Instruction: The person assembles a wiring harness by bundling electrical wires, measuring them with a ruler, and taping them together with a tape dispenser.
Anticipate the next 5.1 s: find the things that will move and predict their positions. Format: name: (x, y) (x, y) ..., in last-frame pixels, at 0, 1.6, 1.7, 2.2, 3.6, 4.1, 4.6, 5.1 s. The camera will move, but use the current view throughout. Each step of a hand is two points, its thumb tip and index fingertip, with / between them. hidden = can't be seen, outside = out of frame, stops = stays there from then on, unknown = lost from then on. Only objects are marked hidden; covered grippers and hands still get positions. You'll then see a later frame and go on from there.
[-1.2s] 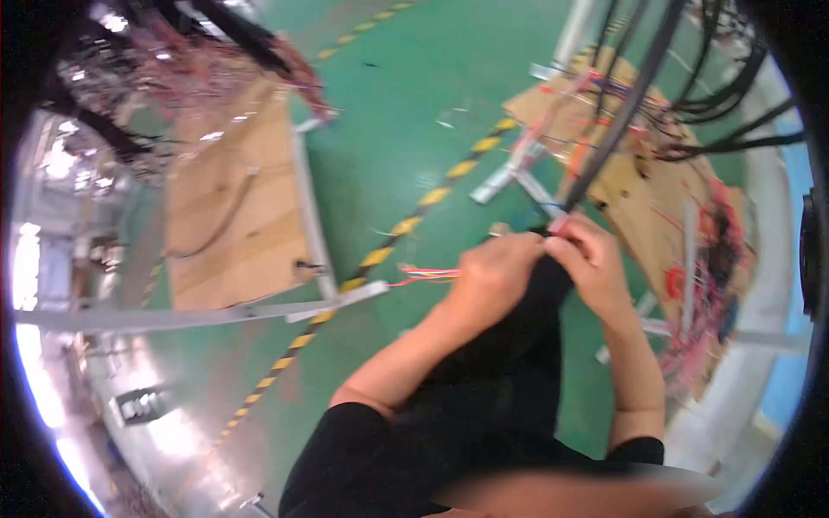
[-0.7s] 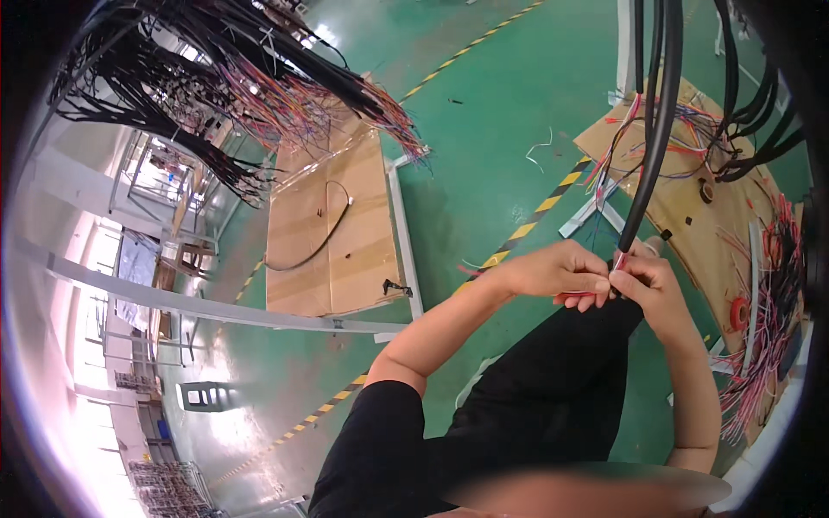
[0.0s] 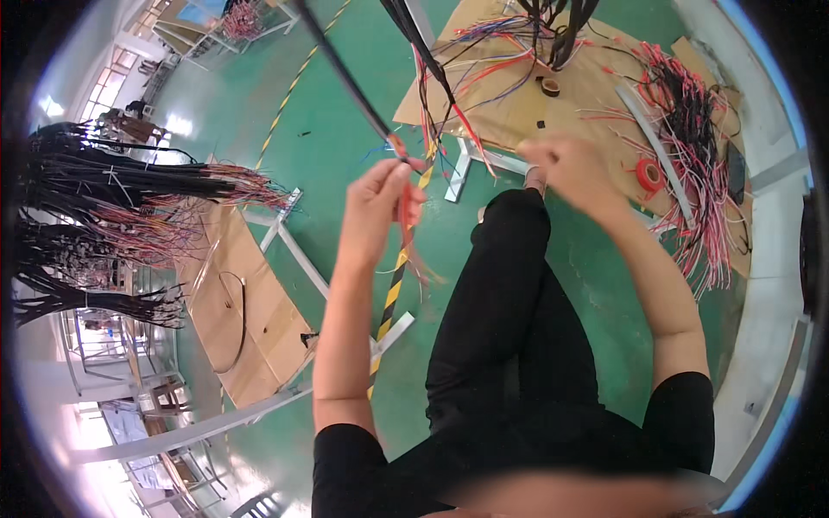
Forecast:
black-sleeved bundle of red, white and yellow wires: (407, 194) (497, 215) (501, 221) (513, 225) (515, 223) (517, 229) (521, 233) (520, 235)
steel ruler: (658, 149) (656, 172) (599, 224) (534, 262) (532, 252) stops
left hand: (406, 169)/(417, 176) (514, 266)/(526, 257) (517, 274)/(527, 263) (521, 296)/(527, 270) (520, 287)/(530, 280) (524, 290)/(532, 284) (531, 303)/(532, 290) (534, 306)/(536, 300)
right hand: (531, 161)/(542, 165) (660, 175)/(658, 168) (602, 245)/(596, 237) (540, 286)/(530, 269) (536, 275)/(531, 252) (533, 275)/(526, 250) stops

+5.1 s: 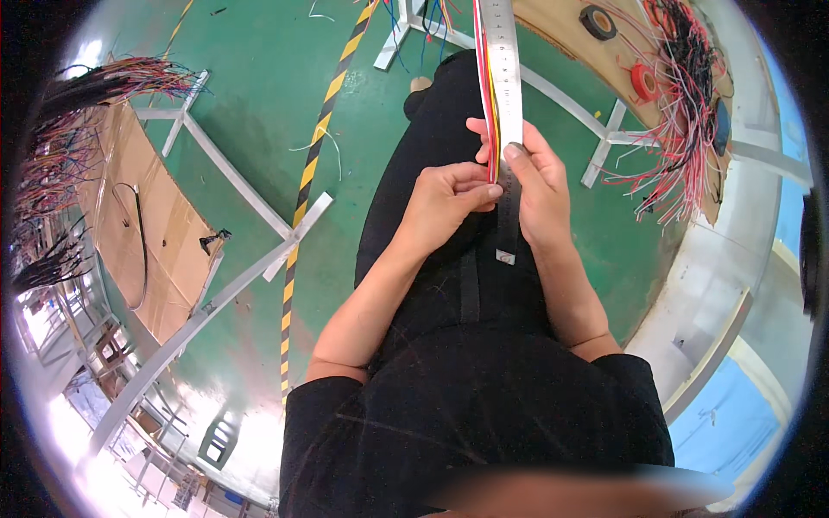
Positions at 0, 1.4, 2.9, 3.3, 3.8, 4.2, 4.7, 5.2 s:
black-sleeved bundle of red, white and yellow wires: (488, 97) (505, 91) (480, 82) (465, 101) (477, 103) (480, 89) (474, 97) (483, 90)
steel ruler: (510, 120) (520, 117) hidden (655, 66) stops
left hand: (497, 189)/(498, 182) (502, 189)/(506, 192) (464, 168)/(473, 170) (456, 177)/(451, 183) (461, 188)/(459, 189) (468, 169)/(457, 178) (464, 181)/(457, 182) (414, 171)/(416, 156)
right hand: (508, 145)/(490, 115) (512, 127)/(489, 114) outside outside outside outside outside/(474, 10) outside/(488, 5)

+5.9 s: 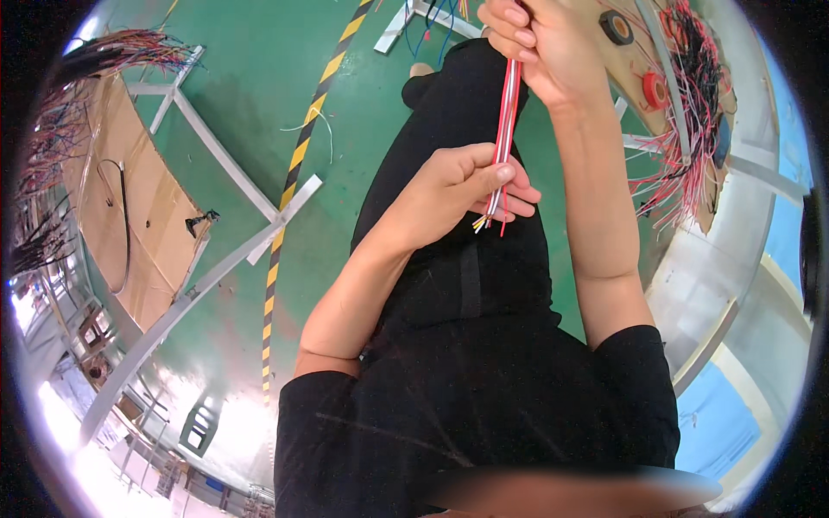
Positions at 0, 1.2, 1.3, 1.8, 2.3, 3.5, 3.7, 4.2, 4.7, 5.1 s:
black-sleeved bundle of red, white and yellow wires: (509, 106) (509, 103) (506, 103) (517, 109) (520, 116) (518, 119) (513, 112) (504, 127) (527, 105) (537, 101)
left hand: (514, 165)/(524, 185) (508, 177)/(522, 179) (508, 178)/(522, 181) (505, 183)/(515, 196) (488, 178)/(523, 191) (497, 196)/(498, 197) (487, 191)/(498, 200) (491, 185)/(506, 201) (483, 195)/(477, 198) (481, 196)/(478, 188)
right hand: outside outside outside outside outside outside/(564, 5) outside (501, 50)/(482, 88) outside outside/(607, 14)

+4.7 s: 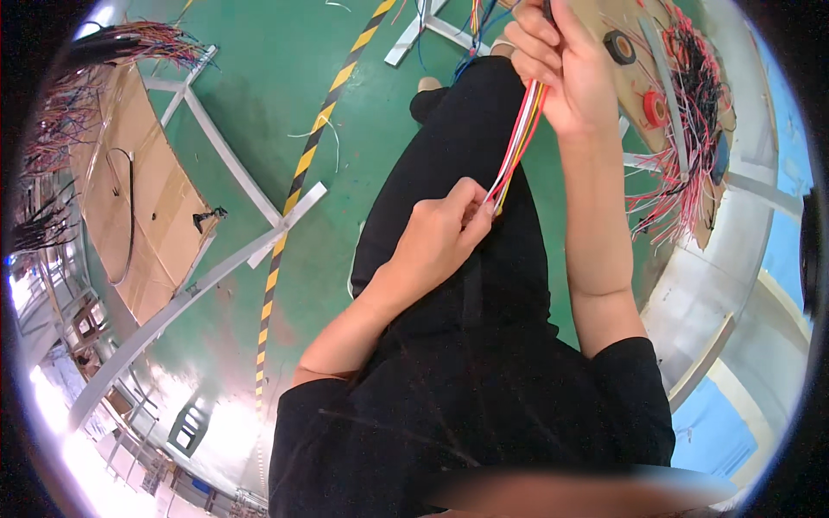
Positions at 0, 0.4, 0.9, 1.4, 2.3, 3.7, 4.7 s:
black-sleeved bundle of red, white and yellow wires: (527, 119) (537, 114) (537, 128) (533, 132) (520, 95) (482, 80) (491, 78)
steel ruler: (670, 93) (670, 93) (670, 93) (670, 93) (670, 93) (523, 127) (507, 121)
left hand: (484, 205)/(479, 208) (483, 205)/(480, 198) (480, 191)/(484, 192) (489, 213)/(483, 216) (508, 180)/(515, 203) (472, 146)/(480, 138) (485, 161)/(496, 156)
right hand: outside (615, 9)/(600, 33) (576, 3)/(569, 18) (574, 5)/(564, 26) outside (526, 130)/(519, 98) (515, 119)/(497, 100)

